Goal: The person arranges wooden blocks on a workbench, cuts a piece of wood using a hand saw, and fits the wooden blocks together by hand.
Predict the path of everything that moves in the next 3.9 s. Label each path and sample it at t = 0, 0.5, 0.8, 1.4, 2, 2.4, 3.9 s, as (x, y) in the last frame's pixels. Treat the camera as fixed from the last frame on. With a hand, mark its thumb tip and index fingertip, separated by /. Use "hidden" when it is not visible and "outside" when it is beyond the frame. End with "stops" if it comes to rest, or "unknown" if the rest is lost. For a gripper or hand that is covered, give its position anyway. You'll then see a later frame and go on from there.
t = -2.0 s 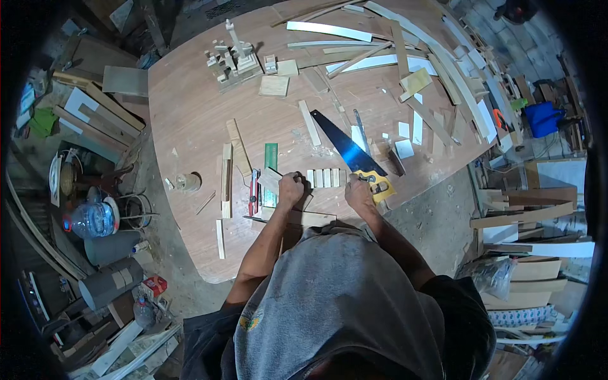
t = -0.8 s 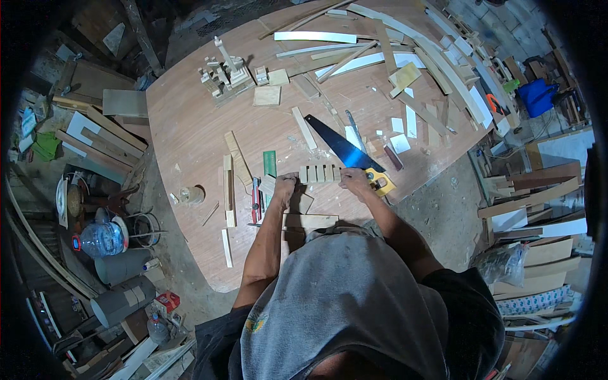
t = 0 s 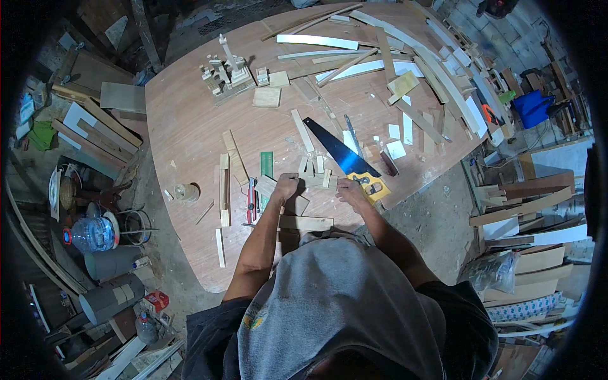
bunch of small wooden blocks: (316, 167) (315, 167) (315, 167) (308, 178) (310, 188) (309, 193) (295, 191)
left hand: (297, 180)/(300, 183) (298, 189)/(293, 181) (303, 174)/(295, 171) (306, 189)/(307, 174) (305, 198)/(309, 184) (309, 202)/(310, 186) (297, 192)/(293, 183)
right hand: (338, 190)/(336, 183) (326, 183)/(333, 168) (327, 183)/(333, 169) (320, 178)/(316, 171) (322, 184)/(316, 180) (319, 188)/(314, 185) (309, 177)/(306, 170)

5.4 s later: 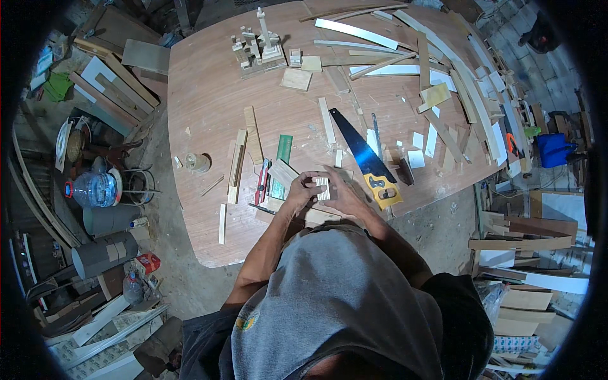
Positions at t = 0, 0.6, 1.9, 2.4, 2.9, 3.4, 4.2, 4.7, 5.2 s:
bunch of small wooden blocks: (322, 187) (319, 191) (317, 186) (319, 187) (322, 172) stops
left hand: (325, 186)/(319, 175) (323, 191)/(317, 179) (316, 186)/(316, 175) (320, 185)/(314, 180) (315, 172)/(313, 173) (314, 184)/(319, 162) (314, 186)/(315, 159) (315, 186)/(318, 153) (317, 175)/(311, 165)
right hand: (323, 202)/(326, 167) (322, 200)/(326, 167) (325, 200)/(322, 178) (325, 202)/(321, 173) (322, 184)/(325, 157) (324, 183)/(325, 156) (322, 184)/(324, 158) (321, 186)/(323, 156) (328, 186)/(332, 157)

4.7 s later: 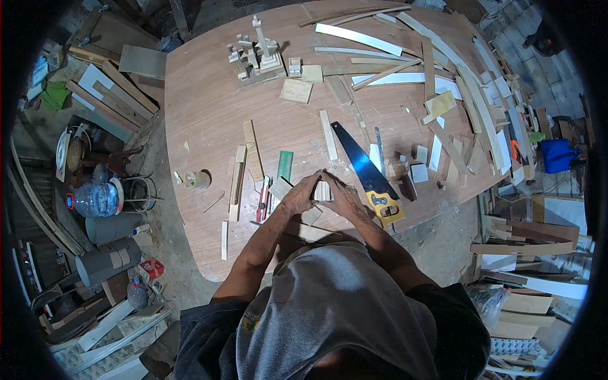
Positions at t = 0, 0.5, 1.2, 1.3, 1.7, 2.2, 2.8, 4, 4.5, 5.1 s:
bunch of small wooden blocks: (322, 191) (324, 190) (324, 187) (324, 187) (328, 189) (325, 191) (322, 187) (319, 199) (325, 203) (331, 212)
short flat wooden board: hidden hidden hidden hidden hidden (350, 198) (341, 192) (332, 198) (337, 202) (344, 209)
left hand: (317, 202)/(320, 169) (319, 190)/(313, 180) (330, 197)/(317, 186) (329, 197)/(316, 185) (334, 198)/(326, 183) (333, 199)/(328, 182) (327, 197)/(321, 179) (322, 208)/(318, 190) (325, 214)/(323, 195) (332, 222)/(331, 204)
right hand: (323, 202)/(325, 172) (331, 202)/(335, 173) (336, 194)/(332, 182) (336, 194)/(331, 182) (346, 198)/(339, 177) (340, 207)/(329, 187) (346, 207)/(341, 191) (343, 214)/(339, 196) (344, 219)/(341, 200) (350, 211)/(345, 203)

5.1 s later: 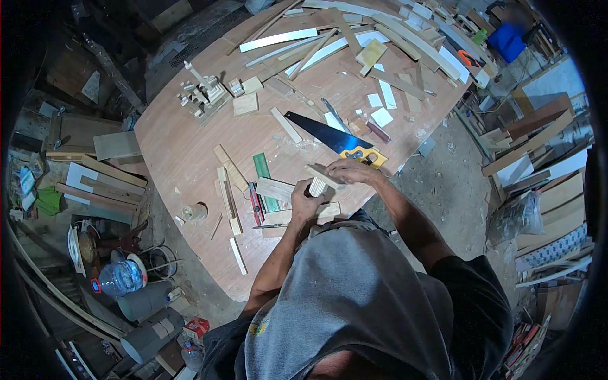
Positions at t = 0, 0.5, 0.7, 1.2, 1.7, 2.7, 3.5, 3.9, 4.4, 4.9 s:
short flat wooden board: (325, 177) (324, 176) (322, 177) (315, 178) (309, 170) (323, 177) (327, 182) (324, 184) hidden hidden
left hand: (322, 195)/(314, 181) (318, 191)/(327, 190) (312, 192)/(324, 188) (308, 192)/(320, 189) (310, 186)/(324, 182) (318, 191)/(327, 187) (327, 200)/(317, 188) (324, 201)/(313, 187) (315, 186)/(309, 184) (321, 187)/(310, 184)
right hand: (332, 176)/(325, 173) (326, 170)/(324, 170) (323, 170)/(325, 173) (318, 183)/(320, 174) (319, 201)/(321, 168) (330, 175)/(319, 173) (328, 180)/(324, 179) (328, 184)/(323, 177) (321, 195)/(314, 164) (316, 197)/(308, 166)

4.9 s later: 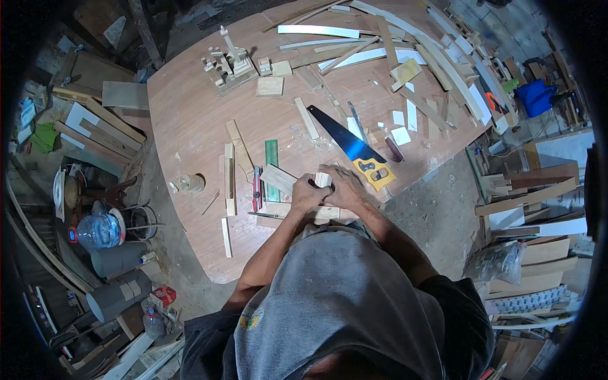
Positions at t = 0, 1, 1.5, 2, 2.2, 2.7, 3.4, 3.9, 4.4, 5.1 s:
bunch of small wooden blocks: (323, 180) (310, 166) (308, 167) (271, 170) (274, 176) (279, 171) (303, 172) (299, 172) (296, 177) (299, 177)
wide grey sanding board: (281, 180) (281, 180) (281, 180) (281, 180) (293, 186) (295, 183) (315, 187) stops
left hand: (328, 189)/(318, 183) (317, 175)/(309, 160) (318, 173)/(311, 158) (284, 176)/(274, 167) (280, 185)/(270, 175) (284, 178)/(275, 169) (306, 180)/(297, 171) (298, 178)/(296, 173) (295, 185)/(286, 172) (226, 228)/(224, 226)
right hand: (322, 197)/(322, 165) (331, 180)/(319, 159) (325, 185)/(313, 163) (330, 189)/(326, 172) (313, 201)/(311, 184) (305, 199)/(308, 182) (324, 203)/(327, 185) (305, 182)/(307, 164) (300, 187)/(305, 165) (336, 200)/(345, 178)

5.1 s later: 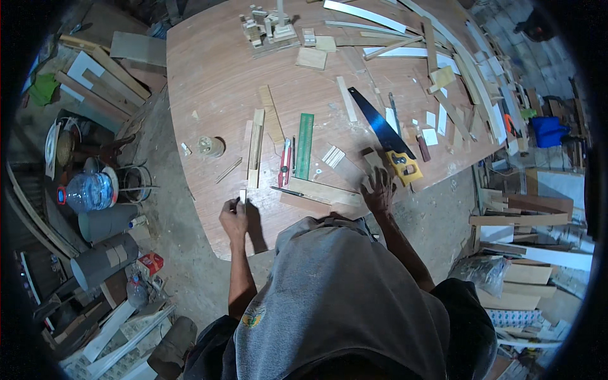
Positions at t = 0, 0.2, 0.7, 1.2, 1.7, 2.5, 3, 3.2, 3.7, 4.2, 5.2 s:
bunch of small wooden blocks: (333, 157) (333, 157) (333, 157) (333, 157) (333, 157) (333, 157) (334, 163) (334, 164) (335, 164) (337, 166) (343, 167)
wide grey sanding board: (351, 172) (351, 172) (348, 173) (344, 168) (349, 168) (355, 163) (371, 157) stops
long pale wooden plank: (324, 193) (324, 193) (324, 193) (324, 193) (321, 192) (347, 136) stops
left hand: (242, 201)/(238, 199) (288, 179)/(284, 172) (318, 161)/(319, 153) (300, 170)/(304, 161) (290, 209)/(291, 198) (315, 176)/(314, 156) (318, 171)/(328, 148) (319, 173)/(328, 149) (317, 173)/(327, 148) (313, 173)/(324, 147) (325, 181)/(334, 149)
right hand: (361, 187)/(374, 167) (362, 196)/(372, 180) (354, 192)/(362, 180) (352, 177)/(358, 165) (343, 207)/(344, 190) (341, 165)/(346, 144) (336, 176)/(341, 155) (337, 177)/(342, 155) (340, 177)/(344, 155) (347, 182)/(352, 160) (354, 184)/(359, 159)

